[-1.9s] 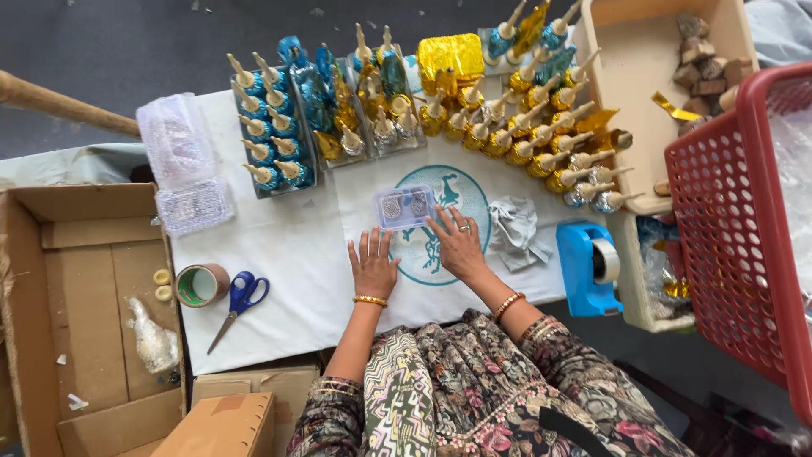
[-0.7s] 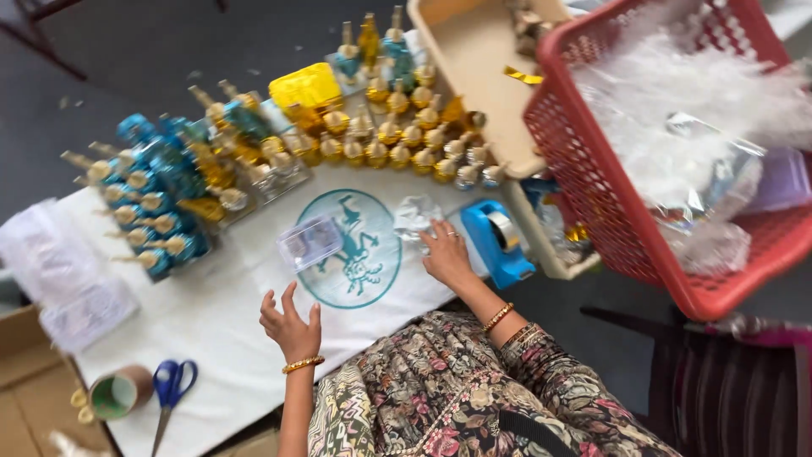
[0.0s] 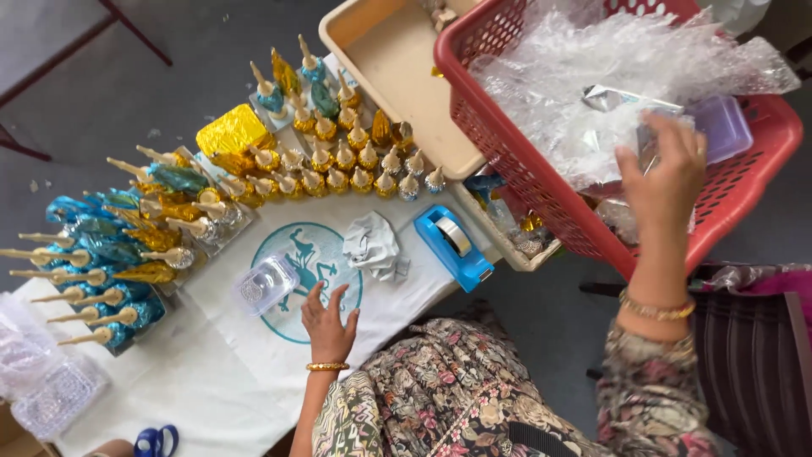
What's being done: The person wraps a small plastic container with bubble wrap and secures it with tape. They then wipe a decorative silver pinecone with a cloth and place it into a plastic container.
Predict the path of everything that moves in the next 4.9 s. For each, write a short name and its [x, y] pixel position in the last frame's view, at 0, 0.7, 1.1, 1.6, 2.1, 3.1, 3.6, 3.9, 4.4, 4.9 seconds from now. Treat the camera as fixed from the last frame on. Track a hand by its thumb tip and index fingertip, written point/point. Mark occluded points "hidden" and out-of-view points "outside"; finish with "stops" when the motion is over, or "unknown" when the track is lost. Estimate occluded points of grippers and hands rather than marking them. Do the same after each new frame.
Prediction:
bubble wrap sheet: [736, 70] [729, 62] [704, 67] [802, 147] [712, 225] [774, 205] [436, 213] [308, 295] [295, 340] [307, 326]
bunch of crumpled plastic wrap: [590, 95] [590, 95] [615, 97] [646, 101] [568, 108] [521, 103] [584, 100] stops
left hand: [356, 312]/[345, 287] [364, 321]/[357, 294] [356, 323]/[349, 297] [402, 287]/[403, 266] [591, 210]/[615, 193] [552, 165]/[570, 89] [423, 260]/[407, 206] [288, 319]/[289, 318] [292, 389]/[258, 393] [299, 329]/[299, 330]
right hand: [624, 152]/[646, 125] [648, 89]/[691, 26] [693, 82]/[721, 73] [599, 161]/[601, 155] [499, 220]/[502, 185] [741, 253]/[763, 242] [423, 271]/[412, 264] [373, 310]/[357, 310] [341, 340]/[332, 332] [358, 343]/[347, 345]

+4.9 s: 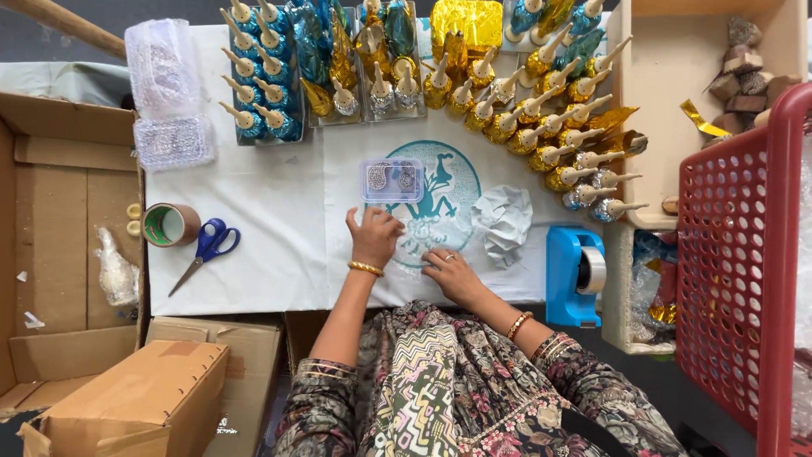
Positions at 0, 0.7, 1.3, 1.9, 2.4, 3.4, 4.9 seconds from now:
small clear purple plastic container: [392, 180] [392, 180] [392, 180] [392, 180] [399, 167] [395, 243] [399, 224]
bubble wrap sheet: [419, 235] [410, 241] [427, 234] [423, 241] [420, 237] [393, 230] [390, 229]
left hand: [401, 228]/[399, 229] [414, 237]/[416, 237] [422, 197]/[426, 199] [405, 271]/[414, 247] [415, 291]/[405, 236] [354, 256]/[357, 238] [381, 276]/[386, 244]
right hand: [435, 277]/[425, 270] [434, 276]/[424, 271] [435, 275]/[429, 269] [440, 230]/[429, 229] [414, 197]/[399, 150] [405, 252]/[398, 235] [412, 239]/[408, 212]

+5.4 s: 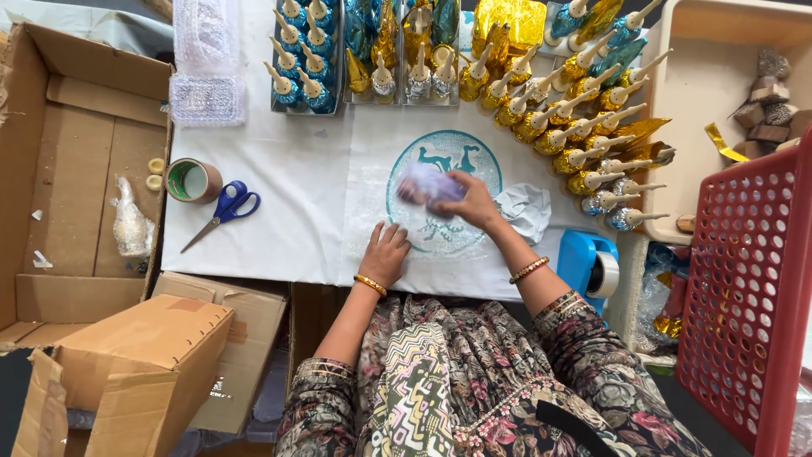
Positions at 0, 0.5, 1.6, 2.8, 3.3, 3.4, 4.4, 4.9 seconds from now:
small clear purple plastic container: [431, 187] [422, 216] [417, 214] [416, 215] [423, 220] [422, 219] [414, 199] [419, 203]
bubble wrap sheet: [412, 213] [413, 219] [419, 229] [415, 238] [421, 224] [422, 217] [412, 191] [419, 197]
left hand: [400, 252]/[407, 245] [403, 254]/[403, 250] [402, 252]/[406, 247] [410, 284]/[402, 284] [380, 192]/[384, 193] [382, 181]/[386, 181] [405, 232]/[405, 212] [402, 229]/[401, 221]
right hand: [437, 203]/[444, 174] [426, 214]/[420, 194] [427, 217]/[418, 187] [419, 245]/[408, 195] [439, 242]/[417, 195] [441, 242]/[416, 196] [416, 235]/[414, 183] [439, 231]/[441, 224]

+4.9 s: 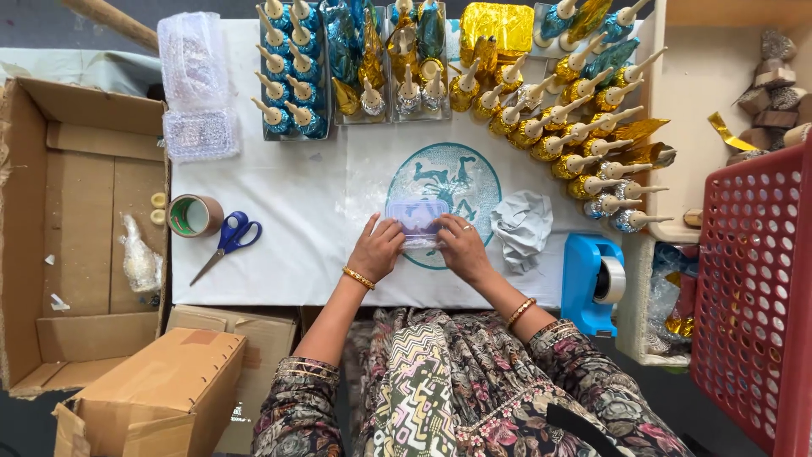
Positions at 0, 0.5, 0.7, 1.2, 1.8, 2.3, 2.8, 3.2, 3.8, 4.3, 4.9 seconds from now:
bubble wrap sheet: [416, 213] [414, 212] [412, 215] [411, 216] [414, 215] [412, 216] [414, 215] [408, 211] [409, 219] [402, 226] [411, 228]
left hand: [401, 247]/[400, 240] [427, 223]/[435, 201] [419, 240]/[444, 197] [409, 246]/[438, 199] [406, 255]/[399, 252] [393, 223]/[393, 198] [407, 220]/[419, 206] [413, 225]/[425, 207] [418, 222]/[409, 222] [410, 236]/[410, 221] [411, 240]/[408, 215]
right hand: [439, 246]/[440, 239] [451, 242]/[452, 236] [454, 243]/[454, 236] [453, 238]/[455, 231] [429, 246]/[436, 234] [427, 223]/[433, 213] [427, 213]/[428, 198] [412, 180]/[409, 161] [407, 195]/[408, 191] [411, 210]/[412, 213] [429, 236]/[416, 220]

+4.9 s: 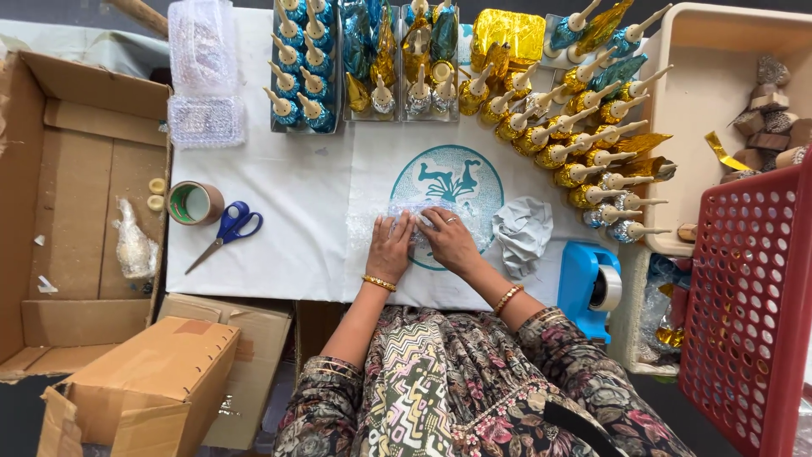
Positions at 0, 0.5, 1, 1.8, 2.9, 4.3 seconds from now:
left hand: [413, 241]/[412, 215] [409, 237]/[420, 211] [455, 210]/[453, 208] [451, 207]/[449, 204] [451, 236]/[458, 225] [431, 251]/[437, 237]
right hand: [432, 237]/[419, 220] [450, 228]/[450, 193] [465, 211]/[469, 194] [456, 230]/[458, 215] [468, 214]/[469, 200] [446, 224]/[442, 210]

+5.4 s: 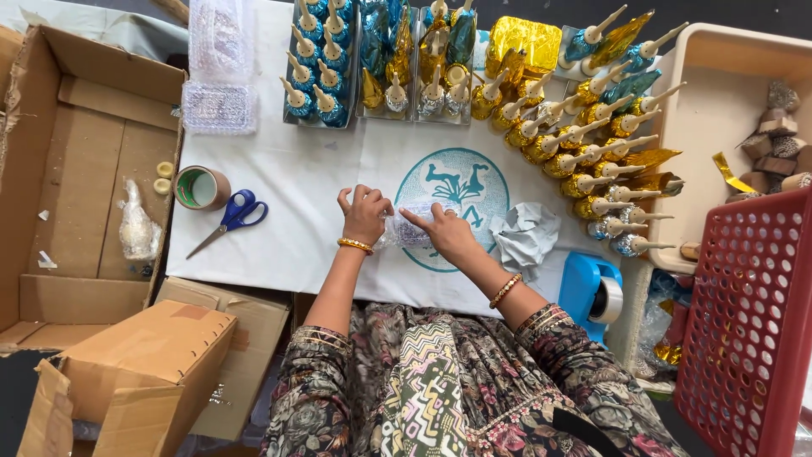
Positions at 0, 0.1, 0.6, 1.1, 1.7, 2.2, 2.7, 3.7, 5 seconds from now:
small clear purple plastic container: [420, 226] [420, 226] [419, 229] [419, 229] [419, 227] [421, 226] [434, 223] [436, 237] [427, 231]
bubble wrap sheet: [409, 227] [408, 228] [402, 230] [399, 230] [411, 227] [420, 226] [434, 223] [436, 237] [427, 230]
left hand: [382, 213]/[390, 216] [380, 213]/[387, 217] [372, 240]/[353, 218] [396, 248]/[378, 256] [383, 215]/[381, 215] [413, 236]/[402, 217] [421, 234]/[415, 202] [424, 252]/[434, 207] [441, 251]/[429, 228]
right hand: [436, 226]/[399, 208] [435, 228]/[399, 213] [434, 229]/[400, 218] [434, 228]/[399, 217] [431, 230]/[397, 218] [431, 231]/[411, 216] [434, 247]/[449, 208] [455, 246]/[450, 238] [438, 237]/[421, 206]

